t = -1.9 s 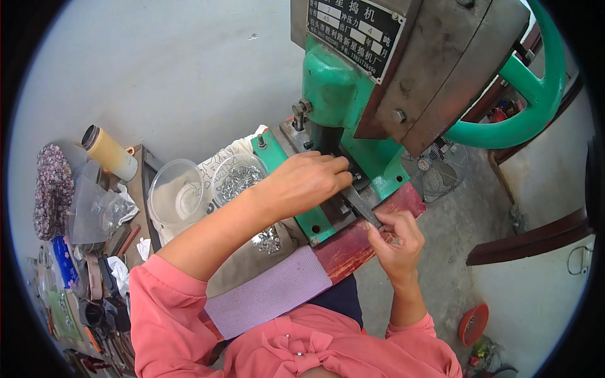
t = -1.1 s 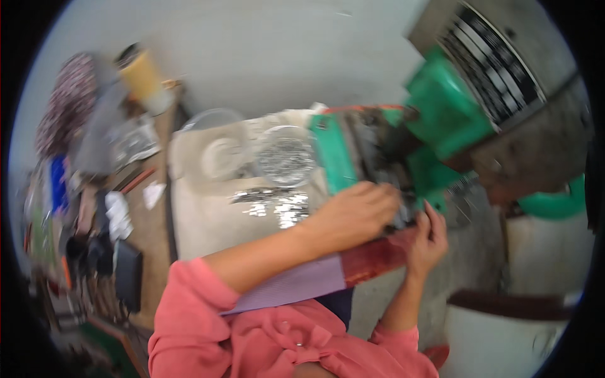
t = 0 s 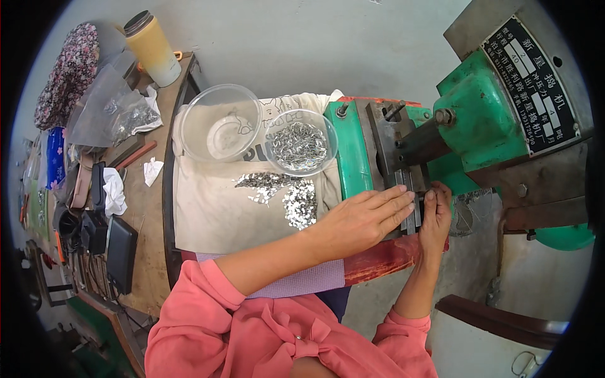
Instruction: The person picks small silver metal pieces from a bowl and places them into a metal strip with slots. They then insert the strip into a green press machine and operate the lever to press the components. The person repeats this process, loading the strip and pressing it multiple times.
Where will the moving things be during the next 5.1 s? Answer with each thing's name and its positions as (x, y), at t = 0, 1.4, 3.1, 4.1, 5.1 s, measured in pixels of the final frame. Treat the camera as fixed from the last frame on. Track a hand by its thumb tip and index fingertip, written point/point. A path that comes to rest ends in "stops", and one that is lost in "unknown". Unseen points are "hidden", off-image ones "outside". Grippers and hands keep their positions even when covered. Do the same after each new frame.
slotted dark metal strip: (409, 203) (409, 176) (408, 177) (400, 199) (417, 236)
plain flat metal cover bar: (411, 199) (411, 174) (410, 175) (403, 198) (419, 233)
green press handwheel: (564, 236) (571, 244) (585, 242) (561, 230) (561, 230)
left hand: (381, 225)/(409, 203) (392, 188)/(387, 133) (393, 190)/(391, 134) (382, 230)/(383, 166) (385, 220)/(391, 186)

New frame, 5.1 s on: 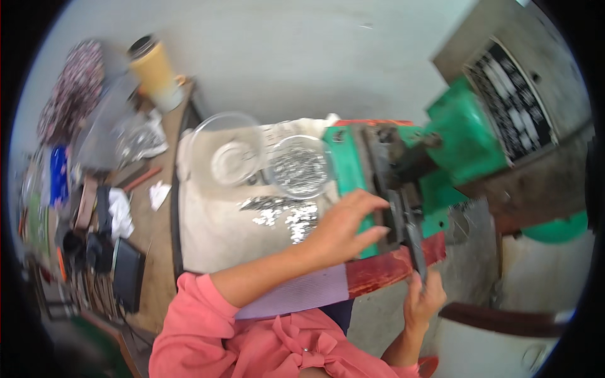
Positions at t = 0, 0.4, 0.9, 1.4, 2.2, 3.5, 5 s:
slotted dark metal strip: (413, 246) (350, 227) (245, 140) (254, 244) (278, 278) stops
plain flat metal cover bar: (415, 243) (347, 226) (241, 130) (324, 277) (344, 263) hidden (341, 261)
left hand: (381, 233)/(385, 202) (323, 207)/(333, 204) (222, 148)/(227, 133) (238, 250)/(252, 247) (270, 257)/(273, 225) (253, 239)/(252, 231) (249, 268)/(248, 262)
right hand: (411, 272)/(417, 278) (364, 241)/(370, 233) (264, 135)/(270, 126) (350, 268)/(352, 264) (336, 275)/(340, 269) (284, 252)/(285, 247) (284, 284)/(282, 276)

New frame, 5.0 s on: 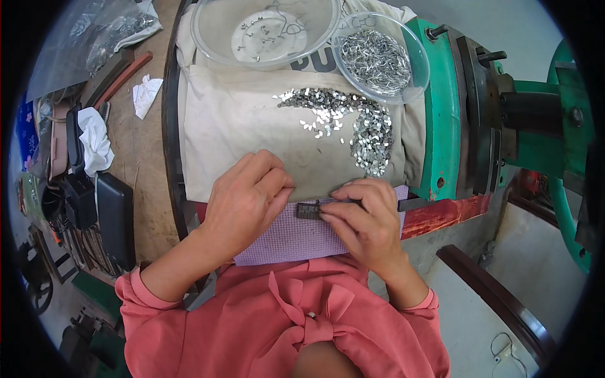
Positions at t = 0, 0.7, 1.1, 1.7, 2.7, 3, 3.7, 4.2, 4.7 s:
left hand: (283, 191)/(283, 183) (297, 222)/(296, 212) (296, 221)/(298, 203) (298, 227)/(303, 208) (314, 135)/(310, 128) (307, 146)/(304, 138) (274, 179)/(273, 170) (268, 183)/(270, 170) (278, 201)/(278, 194)
right hand: (329, 218)/(331, 208) (335, 201)/(331, 196) (329, 206)/(324, 200) (331, 217)/(330, 209) (347, 187)/(353, 182) (338, 224)/(342, 219) (325, 227)/(324, 223) (323, 221)/(328, 217) (326, 140)/(327, 133)

